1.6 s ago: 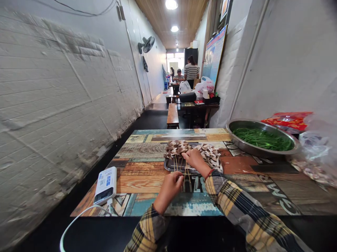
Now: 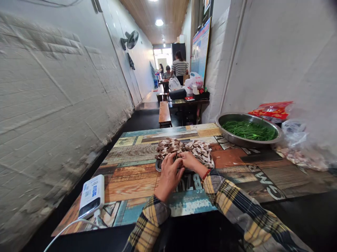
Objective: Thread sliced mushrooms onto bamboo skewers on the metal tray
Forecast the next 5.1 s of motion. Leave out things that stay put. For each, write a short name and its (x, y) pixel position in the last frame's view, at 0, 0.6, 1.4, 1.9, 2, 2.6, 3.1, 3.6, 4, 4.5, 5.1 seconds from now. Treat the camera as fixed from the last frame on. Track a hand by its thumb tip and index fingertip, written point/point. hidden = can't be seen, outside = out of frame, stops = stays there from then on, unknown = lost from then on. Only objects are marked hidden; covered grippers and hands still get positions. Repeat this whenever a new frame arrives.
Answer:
thin bamboo skewer: hidden hidden hidden hidden hidden hidden hidden hidden (271, 183) (214, 180) (183, 178)
left hand: (182, 168)/(184, 161) (180, 162)/(183, 161) (179, 161)/(181, 158) (178, 161)/(181, 156) (178, 161)/(181, 157) (184, 164)/(186, 165) (191, 166)/(192, 166) (189, 161)/(189, 159) (202, 170)/(201, 167) (205, 181)/(205, 186) (188, 184)/(186, 191)
right hand: (180, 162)/(177, 163) (190, 146)/(184, 141) (190, 152)/(187, 154) (188, 165)/(186, 163) (191, 165)/(190, 163) (233, 156)/(227, 152) (251, 165)/(245, 160) (247, 166)/(244, 167) (236, 168)/(232, 169) (228, 181)/(226, 183) (234, 167)/(227, 163)

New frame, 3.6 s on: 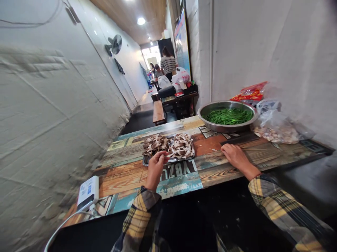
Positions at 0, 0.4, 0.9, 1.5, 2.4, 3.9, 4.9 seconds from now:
thin bamboo skewer: hidden (235, 162) (187, 168) (158, 170) (204, 156) (183, 150) (182, 150)
left hand: (165, 155)/(167, 153) (175, 160)/(177, 158) (178, 169)/(178, 174) (161, 173)/(161, 180) (176, 148)/(178, 149) (175, 145)/(176, 146) (175, 144)/(175, 146)
right hand: (223, 151)/(222, 152) (207, 155)/(205, 156) (198, 167)/(200, 169) (208, 154)/(204, 151) (197, 150)/(195, 152) (182, 151)/(178, 149) (182, 152)/(177, 148)

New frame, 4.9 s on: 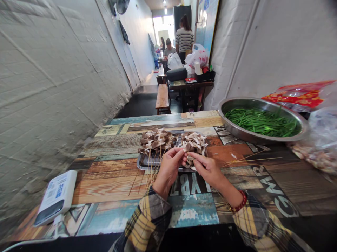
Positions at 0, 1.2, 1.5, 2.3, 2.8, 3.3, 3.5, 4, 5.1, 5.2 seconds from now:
thin bamboo skewer: (194, 159) (192, 160) (192, 160) (193, 159) (205, 150) (201, 152) (200, 152) (196, 158) stops
brown and white mushroom slice: (188, 148) (185, 152) (186, 153) (191, 153) (201, 146) (199, 148) (198, 149) (194, 154) stops
left hand: (186, 151)/(185, 151) (188, 153)/(187, 157) (188, 152)/(186, 156) (190, 154)/(188, 159) (179, 148)/(181, 147) (186, 150)/(188, 151) (188, 148)/(186, 149) (185, 147)/(181, 143) (185, 147)/(181, 146) (185, 148)/(181, 147)
right hand: (194, 161)/(186, 153) (193, 162)/(192, 165) (193, 161)/(188, 161) (193, 161)/(191, 165) (205, 150)/(202, 152) (200, 152)/(198, 157) (200, 153)/(198, 157) (195, 159)/(194, 165) stops

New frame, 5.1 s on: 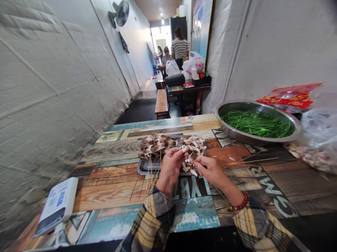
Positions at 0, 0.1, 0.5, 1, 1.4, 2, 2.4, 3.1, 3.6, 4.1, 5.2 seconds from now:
thin bamboo skewer: (193, 161) (193, 161) (193, 160) (193, 160) (192, 162) (198, 158) (203, 154) (195, 161) (194, 161) stops
brown and white mushroom slice: (185, 149) (185, 149) (187, 151) (188, 151) (188, 153) (194, 154) (199, 151) (192, 158) (191, 159) hidden hidden
left hand: (184, 151)/(180, 150) (185, 151)/(181, 151) (187, 152)/(183, 151) (187, 151)/(187, 148) (188, 152)/(189, 156) (184, 150)/(186, 150) (181, 158)/(186, 153) (182, 152)/(182, 150) (184, 152)/(183, 150) (186, 153)/(186, 152) (183, 151)/(180, 152)
right hand: (193, 162)/(194, 169) (193, 162)/(193, 168) (194, 162)/(194, 168) (194, 160)/(194, 167) (193, 161)/(191, 166) (198, 158)/(197, 163) (203, 154)/(200, 158) (196, 161)/(196, 167) (194, 162)/(196, 169) (194, 162)/(196, 169) (192, 164)/(194, 171)

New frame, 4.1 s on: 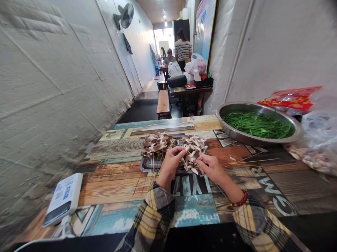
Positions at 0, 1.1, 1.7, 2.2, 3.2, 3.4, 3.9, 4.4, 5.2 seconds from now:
thin bamboo skewer: (195, 160) (194, 161) (195, 161) (195, 160) (196, 160) (196, 160) (195, 159) (199, 157) (202, 153)
brown and white mushroom slice: (188, 150) (186, 151) (187, 151) (187, 151) (191, 152) (192, 152) (191, 151) (194, 151) (199, 149)
left hand: (188, 151)/(188, 151) (185, 149)/(182, 150) (187, 151)/(184, 151) (186, 150)/(184, 151) (191, 153)/(191, 154) (191, 153)/(190, 156) (190, 151)/(188, 156) (189, 150)/(190, 151) (188, 157)/(188, 158)
right hand: (196, 160)/(197, 167) (193, 162)/(195, 169) (194, 161)/(196, 168) (194, 161)/(195, 168) (196, 159)/(195, 165) (195, 160)/(194, 166) (195, 160)/(194, 165) (199, 158)/(197, 163) (203, 153)/(201, 158)

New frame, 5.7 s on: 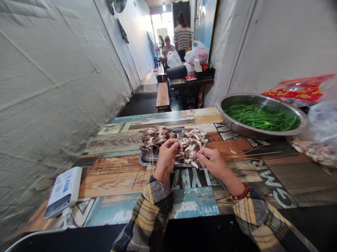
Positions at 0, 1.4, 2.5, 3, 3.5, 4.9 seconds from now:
thin bamboo skewer: (195, 154) (194, 154) (194, 154) (193, 154) (195, 153) (202, 146)
brown and white mushroom slice: (182, 146) (184, 144) (187, 143) (186, 144) (190, 145) (197, 139)
left hand: (180, 143)/(178, 142) (183, 144)/(180, 143) (186, 143)/(188, 143) (186, 143)/(187, 148) (189, 144)/(190, 147) (190, 151)/(191, 151)
right hand: (196, 155)/(196, 162) (195, 155)/(195, 162) (195, 154)/(194, 160) (194, 155)/(192, 160) (195, 154)/(195, 160) (202, 146)/(201, 153)

